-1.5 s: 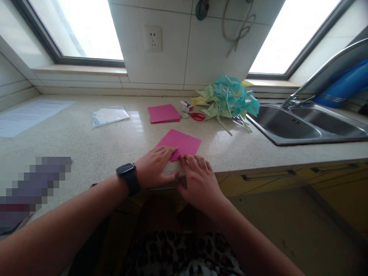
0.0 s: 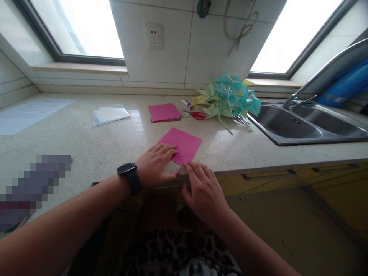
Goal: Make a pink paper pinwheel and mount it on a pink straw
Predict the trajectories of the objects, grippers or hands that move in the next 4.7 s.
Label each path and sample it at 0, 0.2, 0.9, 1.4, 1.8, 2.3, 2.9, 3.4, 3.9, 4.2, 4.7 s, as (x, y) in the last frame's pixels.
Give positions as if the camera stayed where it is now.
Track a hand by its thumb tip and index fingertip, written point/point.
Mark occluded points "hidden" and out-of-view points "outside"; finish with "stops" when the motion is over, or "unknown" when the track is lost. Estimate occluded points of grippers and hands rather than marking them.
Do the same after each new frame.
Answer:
pink paper sheet (rolled into a stick): (178, 144) (179, 144) (178, 144) (179, 144) (178, 144) (178, 143) (178, 143) (177, 144) (177, 144) (178, 143) (183, 150)
left hand: (179, 173)/(179, 153) (179, 173)/(179, 153) (179, 173)/(179, 153) (179, 174)/(180, 154) (180, 174)/(179, 154) (179, 174)/(179, 154) (176, 170)/(182, 163) (177, 167)/(182, 162) (175, 165)/(181, 159) (175, 165)/(180, 159) (178, 173)/(183, 168)
right hand: (187, 181)/(184, 164) (189, 179)/(185, 163) (188, 179)/(185, 164) (185, 180)/(184, 160) (181, 178)/(183, 155) (179, 175)/(182, 151) (179, 178)/(182, 151) (185, 178)/(183, 158) (182, 178)/(182, 154) (182, 178)/(181, 155) (195, 183)/(188, 166)

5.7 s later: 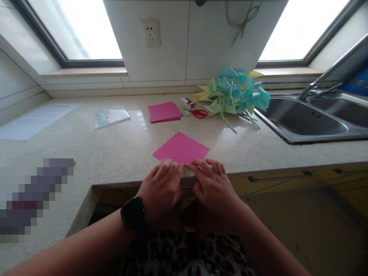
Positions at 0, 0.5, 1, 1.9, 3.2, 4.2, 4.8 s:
left hand: (178, 182)/(183, 166) (179, 185)/(185, 166) (178, 183)/(186, 166) (180, 182)/(184, 163) (182, 181)/(184, 160) (184, 181)/(183, 156) (181, 186)/(186, 169)
right hand: (198, 180)/(188, 165) (197, 180)/(188, 164) (196, 180)/(188, 164) (193, 182)/(187, 160) (190, 179)/(188, 158) (188, 179)/(186, 152) (192, 187)/(188, 166)

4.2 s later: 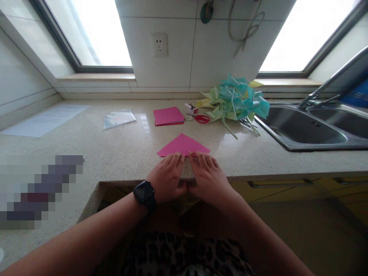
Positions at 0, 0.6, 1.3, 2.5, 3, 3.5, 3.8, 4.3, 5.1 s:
pink paper sheet (rolled into a stick): (183, 147) (184, 156) (185, 155) (185, 153) (185, 153) (184, 152) (185, 152) (184, 150) (185, 159)
left hand: (186, 182)/(186, 157) (183, 186)/(188, 170) (183, 181)/(188, 167) (185, 183)/(187, 165) (184, 182)/(187, 162) (185, 182)/(187, 162) (185, 183)/(187, 162) (185, 181)/(187, 160) (181, 183)/(185, 171)
right hand: (190, 180)/(189, 155) (193, 188)/(190, 168) (188, 183)/(189, 165) (190, 184)/(189, 163) (190, 184)/(188, 162) (192, 182)/(190, 160) (191, 181)/(190, 159) (190, 180)/(190, 157) (196, 183)/(191, 168)

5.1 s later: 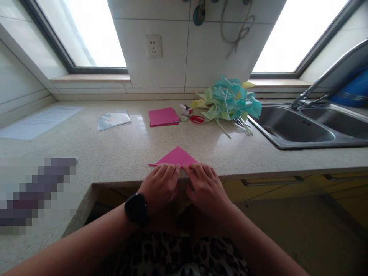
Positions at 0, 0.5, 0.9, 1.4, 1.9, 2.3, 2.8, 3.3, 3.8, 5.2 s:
pink paper sheet (rolled into a stick): (178, 159) (179, 158) (179, 157) (179, 155) (179, 156) (180, 162) (181, 170) (182, 170) (187, 188) (190, 193)
left hand: (175, 183)/(179, 171) (177, 183)/(181, 168) (176, 183)/(181, 167) (177, 182)/(182, 163) (179, 181)/(182, 165) (178, 180)/(180, 174) (175, 180)/(177, 182) (175, 179)/(177, 182) (185, 183)/(186, 187) (192, 196)/(196, 196)
right hand: (190, 183)/(184, 168) (190, 183)/(185, 166) (191, 182)/(186, 165) (191, 183)/(186, 163) (190, 182)/(186, 163) (192, 179)/(187, 171) (195, 183)/(188, 180) (197, 181)/(188, 176) (197, 179)/(197, 168) (188, 185)/(186, 186)

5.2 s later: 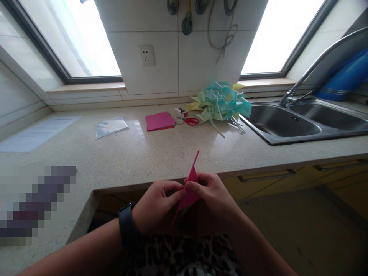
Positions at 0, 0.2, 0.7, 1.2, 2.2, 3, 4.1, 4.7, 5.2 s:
pink paper sheet (rolled into a stick): (187, 191) (188, 190) (186, 190) (187, 186) (185, 185) (186, 182) (183, 179) stops
left hand: (189, 194)/(193, 194) (190, 196)/(191, 194) (190, 194)/(195, 194) (192, 195)/(190, 196) (190, 191)/(189, 192) (191, 194)/(194, 190) (188, 187)/(193, 190) (186, 188)/(183, 186) (183, 184)/(183, 185)
right hand: (185, 184)/(183, 185) (185, 182)/(184, 185) (182, 184)/(182, 185) (181, 183)/(184, 187) (183, 181)/(182, 185) (185, 180)/(184, 177) (182, 178)/(181, 178) (181, 181)/(179, 180) (180, 180)/(177, 180)

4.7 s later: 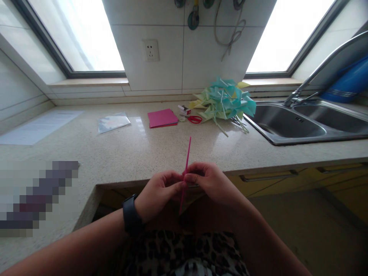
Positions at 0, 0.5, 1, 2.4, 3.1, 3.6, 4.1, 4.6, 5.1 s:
pink paper sheet (rolled into a stick): (185, 176) (184, 177) (181, 175) (169, 142) (164, 137) stops
small clear tape roll: (182, 119) (182, 119) (182, 119) hidden (177, 130) (169, 135) (173, 137) (172, 136) (171, 135)
left hand: (190, 185)/(186, 183) (187, 181)/(186, 182) (186, 178)/(185, 180) (172, 140)/(172, 145) (165, 136)/(167, 139) stops
right hand: (184, 178)/(183, 178) (183, 178)/(181, 177) (181, 174)/(180, 174) (179, 117)/(181, 115) (178, 132)/(179, 133) (175, 144)/(173, 135) (171, 144)/(172, 138) (170, 140)/(177, 136) (170, 140)/(175, 136)

